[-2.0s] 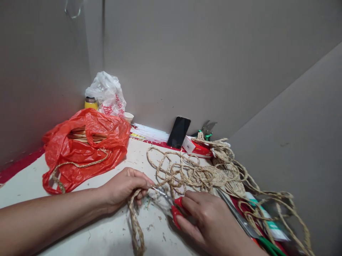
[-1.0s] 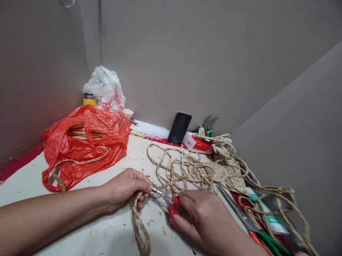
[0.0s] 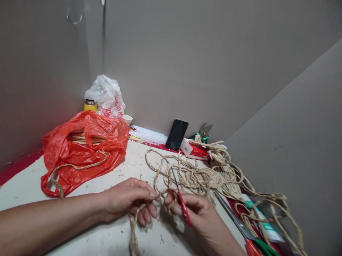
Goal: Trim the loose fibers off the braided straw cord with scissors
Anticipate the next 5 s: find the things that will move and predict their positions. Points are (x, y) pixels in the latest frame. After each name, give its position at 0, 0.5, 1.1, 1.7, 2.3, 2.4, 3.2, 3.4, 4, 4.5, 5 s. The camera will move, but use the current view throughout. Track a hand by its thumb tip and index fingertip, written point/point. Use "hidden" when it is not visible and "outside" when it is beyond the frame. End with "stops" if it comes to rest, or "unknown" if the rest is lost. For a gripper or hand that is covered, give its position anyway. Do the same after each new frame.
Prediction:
small red-handled scissors: (180, 196) (193, 189) (181, 203) (184, 196) (187, 190) (186, 189) (171, 206) (167, 207) stops
braided straw cord: (159, 195) (164, 196) (163, 210) (163, 208) (162, 195) (162, 196) (154, 183) stops
left hand: (158, 197)/(160, 203) (159, 200)/(153, 199) (162, 204)/(160, 213) (159, 214)/(163, 213) (163, 205)/(160, 197) (161, 201)/(160, 201) (155, 190)/(155, 189) (156, 191)/(153, 188) (155, 194)/(151, 190) stops
right hand: (170, 206)/(166, 207) (189, 198)/(183, 202) (171, 212)/(182, 222) (179, 202)/(180, 206) (180, 196)/(185, 207) (180, 194)/(190, 209) (174, 214)/(184, 228) (172, 214)/(180, 225) (173, 216)/(180, 229) (173, 216)/(181, 227) (172, 215)/(182, 232)

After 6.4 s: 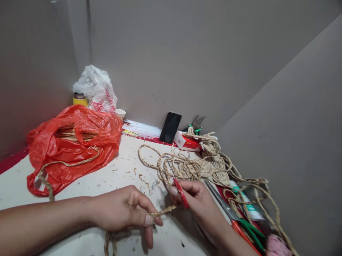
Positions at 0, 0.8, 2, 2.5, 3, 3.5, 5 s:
small red-handled scissors: (178, 187) (168, 185) (177, 175) (172, 186) (162, 192) (162, 193) (191, 169)
braided straw cord: (163, 212) (163, 222) (161, 203) (148, 173) (146, 175) (146, 175) (158, 189)
left hand: (162, 222)/(167, 232) (159, 236)/(165, 225) (152, 209)/(159, 212) (147, 177)/(144, 179) (144, 180)/(142, 177) (145, 182)/(143, 179) (152, 198)/(153, 196)
right hand: (169, 190)/(184, 205) (170, 193)/(184, 210) (177, 180)/(187, 197) (175, 193)/(180, 203) (167, 198)/(173, 205) (167, 198)/(173, 210) (181, 171)/(174, 175)

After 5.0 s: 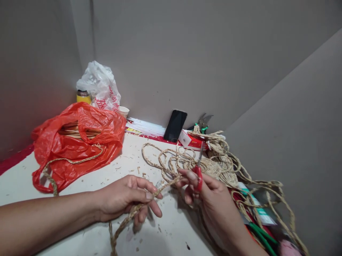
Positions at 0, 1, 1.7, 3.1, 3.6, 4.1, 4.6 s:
small red-handled scissors: (198, 169) (171, 202) (172, 199) (195, 182) (217, 183) (205, 192) (260, 209)
braided straw cord: (162, 188) (155, 188) (151, 180) (149, 193) (136, 169) (133, 212) (171, 234)
left hand: (156, 198)/(157, 196) (154, 191)/(153, 189) (151, 185)/(150, 180) (120, 204)/(121, 206) (38, 146)/(45, 155) (91, 184)/(107, 158) (156, 247)/(142, 246)
right hand: (187, 171)/(178, 175) (179, 212)/(188, 218) (176, 205)/(186, 216) (191, 186)/(187, 172) (218, 183)/(212, 167) (195, 195)/(188, 180) (241, 210)/(231, 207)

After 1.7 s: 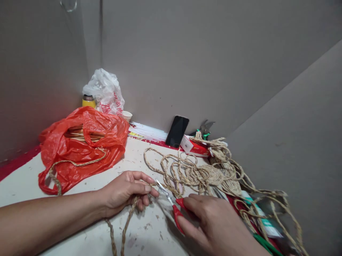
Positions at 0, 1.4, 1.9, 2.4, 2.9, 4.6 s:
small red-handled scissors: (174, 205) (197, 188) (219, 190) (208, 198) (263, 217) hidden
braided straw cord: (154, 185) (152, 197) (140, 173) (135, 217) (174, 239) (133, 197)
left hand: (154, 190)/(153, 185) (125, 207)/(125, 209) (51, 148)/(56, 156) (95, 186)/(111, 161) (159, 252)/(145, 251) (126, 205)/(135, 207)
right hand: (179, 211)/(189, 223) (194, 192)/(189, 178) (221, 190)/(215, 174) (197, 202)/(190, 186) (244, 218)/(234, 215) unknown

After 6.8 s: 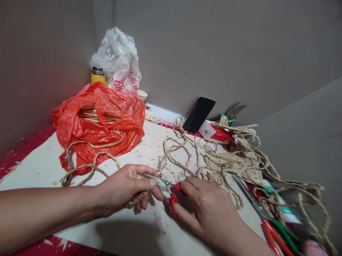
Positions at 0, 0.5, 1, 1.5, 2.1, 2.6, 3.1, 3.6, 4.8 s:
left hand: (159, 182)/(158, 175) (161, 181)/(158, 179) (159, 179)/(157, 176) (162, 183)/(161, 182) (161, 182)/(163, 183) (161, 181)/(163, 179) (163, 182)/(160, 177) stops
right hand: (176, 199)/(183, 200) (172, 200)/(183, 208) (177, 195)/(186, 205) (174, 197)/(181, 203) (173, 198)/(181, 203) (176, 197)/(186, 206) (173, 198)/(183, 209) (174, 198)/(184, 205) (174, 196)/(183, 204)

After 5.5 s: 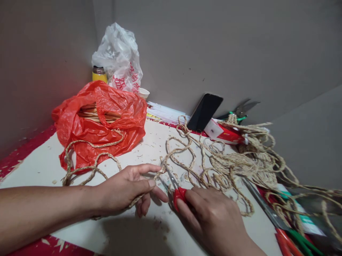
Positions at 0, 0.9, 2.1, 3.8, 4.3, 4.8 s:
small red-handled scissors: (177, 189) (177, 191) (188, 184) hidden hidden (198, 175)
braided straw cord: (159, 173) (157, 170) (163, 186) (161, 176) (158, 176) (164, 174)
left hand: (161, 182)/(162, 172) (158, 176)/(162, 174) (162, 192)/(165, 172) (160, 182)/(154, 178) (158, 181)/(151, 179) (159, 179)/(155, 178)
right hand: (180, 195)/(188, 207) (177, 199)/(187, 206) (174, 196)/(169, 195) unknown

